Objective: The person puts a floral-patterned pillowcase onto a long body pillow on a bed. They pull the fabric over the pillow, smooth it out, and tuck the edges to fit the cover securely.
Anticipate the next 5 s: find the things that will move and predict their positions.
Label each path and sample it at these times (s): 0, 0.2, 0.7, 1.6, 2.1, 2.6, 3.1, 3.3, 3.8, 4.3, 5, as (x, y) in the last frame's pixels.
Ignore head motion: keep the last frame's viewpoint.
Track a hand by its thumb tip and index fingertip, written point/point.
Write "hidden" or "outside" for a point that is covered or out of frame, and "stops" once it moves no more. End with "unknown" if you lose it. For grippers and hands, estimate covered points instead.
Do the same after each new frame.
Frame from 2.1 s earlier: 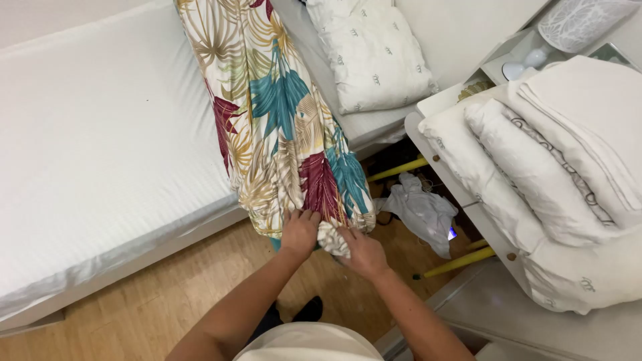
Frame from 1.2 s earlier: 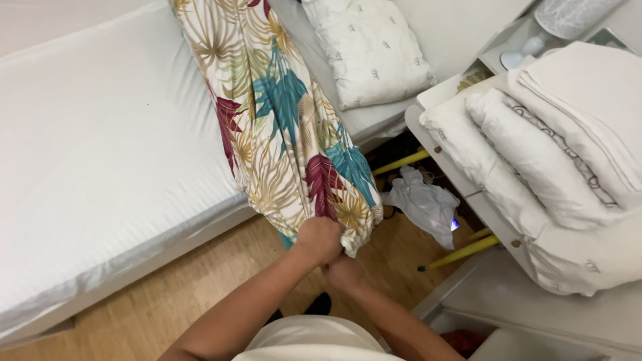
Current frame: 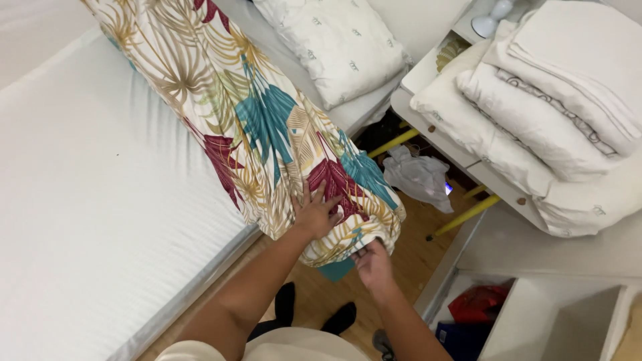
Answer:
left hand: (344, 222)/(341, 198) (337, 221)/(337, 209) (345, 219)/(345, 213) (363, 245)/(355, 221) (341, 278)/(344, 243) (338, 242)/(335, 240) (322, 223)/(320, 218) (340, 264)/(341, 251) (315, 230)/(320, 219) (350, 279)/(351, 265) (332, 280)/(342, 265)
right hand: (369, 236)/(365, 228) (377, 231)/(373, 232) (366, 230)/(355, 224) (339, 257)/(327, 257) (355, 236)/(355, 205) (341, 232)/(343, 216) (354, 238)/(347, 227) (350, 237)/(351, 227) (364, 245)/(355, 222) (346, 249)/(349, 230) (372, 265)/(372, 249)

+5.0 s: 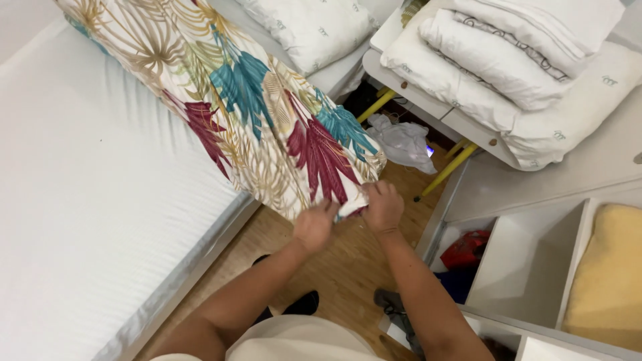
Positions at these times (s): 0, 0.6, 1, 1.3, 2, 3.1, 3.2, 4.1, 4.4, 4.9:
body pillow with floral pillowcase: (239, 95) (246, 100) (252, 98) (247, 98) (252, 103) (247, 86) (250, 86) (262, 87) (263, 91) (264, 82)
left hand: (329, 223)/(336, 207) (343, 248)/(344, 235) (365, 230)/(356, 195) (353, 214)/(357, 197) (374, 286)/(369, 280) (333, 158)/(332, 136) (336, 154)/(332, 121) (372, 144)/(370, 131) (373, 138)/(370, 130) (373, 140)/(371, 126)
right hand: (364, 204)/(363, 188) (365, 186)/(353, 181) (381, 185)/(368, 177) (370, 200)/(373, 191) (372, 180)/(373, 182) (344, 147)/(343, 131) (348, 146)/(346, 139) (360, 119)/(352, 111) (398, 105)/(398, 102) (342, 114)/(346, 115)

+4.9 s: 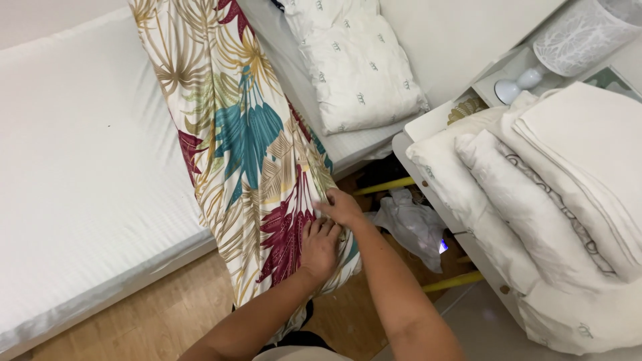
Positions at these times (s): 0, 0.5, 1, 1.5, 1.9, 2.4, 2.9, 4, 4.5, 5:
body pillow with floral pillowcase: (246, 138) (249, 139) (236, 139) (230, 141) (233, 152) (230, 169) (228, 169) (229, 156) (241, 160) (246, 159)
left hand: (333, 241)/(338, 225) (330, 238)/(325, 213) (288, 235)/(290, 224) (258, 256)/(265, 245) (254, 286)/(263, 273) (282, 331)/(284, 322) (299, 319)/(303, 313) (299, 300)/(310, 308) (301, 346)/(313, 346) (294, 323)/(307, 320)
right hand: (318, 196)/(325, 196) (347, 197)/(353, 189) (294, 255)/(294, 236) (240, 292)/(263, 256) (251, 312)/(254, 285) (272, 320)/(269, 308) (255, 340)/(252, 329) (265, 264)/(264, 243) (241, 340)/(243, 322) (266, 329)/(270, 312)

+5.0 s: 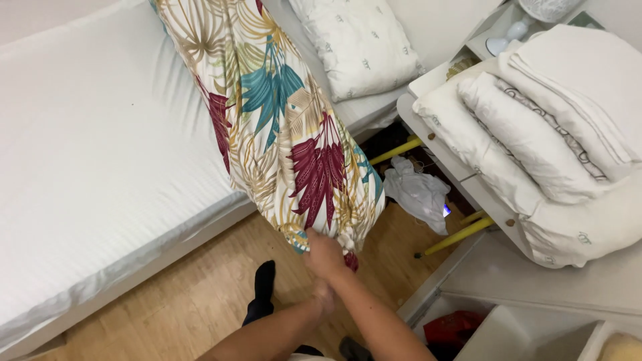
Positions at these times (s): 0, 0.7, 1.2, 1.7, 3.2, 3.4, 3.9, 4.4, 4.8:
body pillow with floral pillowcase: (271, 100) (269, 100) (256, 91) (254, 87) (272, 73) (268, 75) (272, 76) (267, 75) (263, 82)
left hand: (326, 256)/(337, 253) (231, 214)/(241, 209) (310, 198)/(303, 169) (313, 218)/(322, 187) (417, 207)/(417, 200) (376, 209)/(388, 193) (400, 191)/(412, 191) (407, 182)/(420, 182) (390, 192)/(414, 177)
right hand: (308, 250)/(309, 236) (306, 280)/(302, 267) (293, 269)/(297, 257) (297, 270)/(306, 268) (370, 206)/(372, 207) (390, 201)/(386, 199) (375, 213)/(377, 203) (382, 205)/(385, 199) (398, 219)/(400, 217)

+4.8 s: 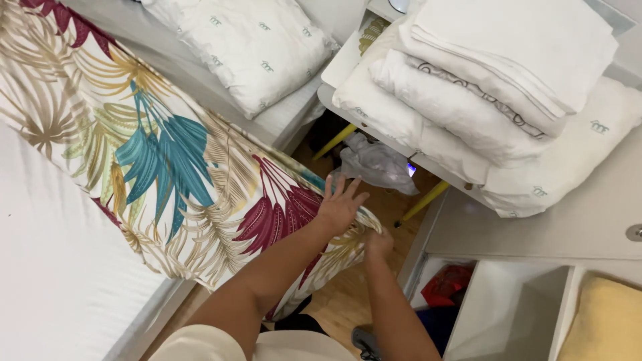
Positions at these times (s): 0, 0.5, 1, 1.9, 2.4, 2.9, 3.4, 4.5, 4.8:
body pillow with floral pillowcase: (160, 153) (158, 160) (167, 168) (154, 179) (175, 167) (169, 180) (173, 186) (145, 186) (153, 170)
left hand: (346, 218)/(365, 193) (292, 191)/(293, 177) (316, 236)/(319, 206) (285, 318)/(290, 282) (297, 314)/(313, 289) (287, 309)/(318, 279) (299, 316)/(320, 282) (220, 260)/(207, 236) (209, 235)/(209, 231)
right hand: (370, 226)/(371, 222) (315, 218)/(319, 207) (359, 215)/(360, 215) (308, 275)/(315, 261) (310, 283)/(321, 273) (319, 315)/(321, 308) (324, 295)/(332, 276) (228, 287)/(224, 262) (217, 265)/(218, 257)

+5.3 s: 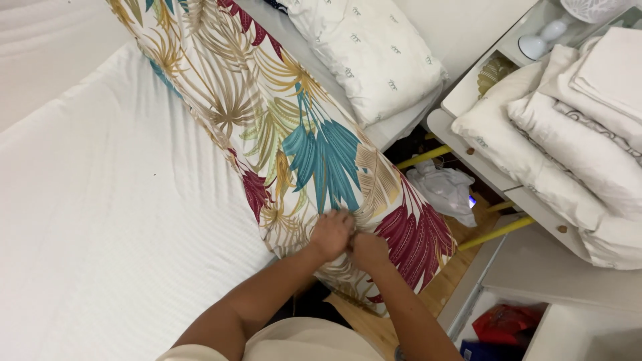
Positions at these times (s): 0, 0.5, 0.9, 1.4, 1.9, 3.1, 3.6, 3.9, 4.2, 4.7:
body pillow with floral pillowcase: (297, 152) (303, 146) (304, 146) (295, 130) (289, 120) (275, 110) (273, 97) (268, 91) (273, 88) (265, 97)
left hand: (346, 234)/(349, 220) (344, 205)/(341, 199) (343, 203)/(342, 199) (263, 143)/(241, 135) (236, 124)/(236, 133) (158, 125)/(167, 131) (187, 69)/(187, 80) (177, 59)/(185, 70) (193, 60)/(195, 79) (221, 110)/(227, 114)
right hand: (347, 253)/(358, 254) (350, 215)/(353, 212) (351, 223)/(352, 221) (294, 190)/(293, 156) (257, 166)/(254, 126) (226, 130)/(226, 86) (222, 109)/(228, 77) (232, 86)/(244, 63) (249, 77)/(265, 55) (288, 59)/(315, 55)

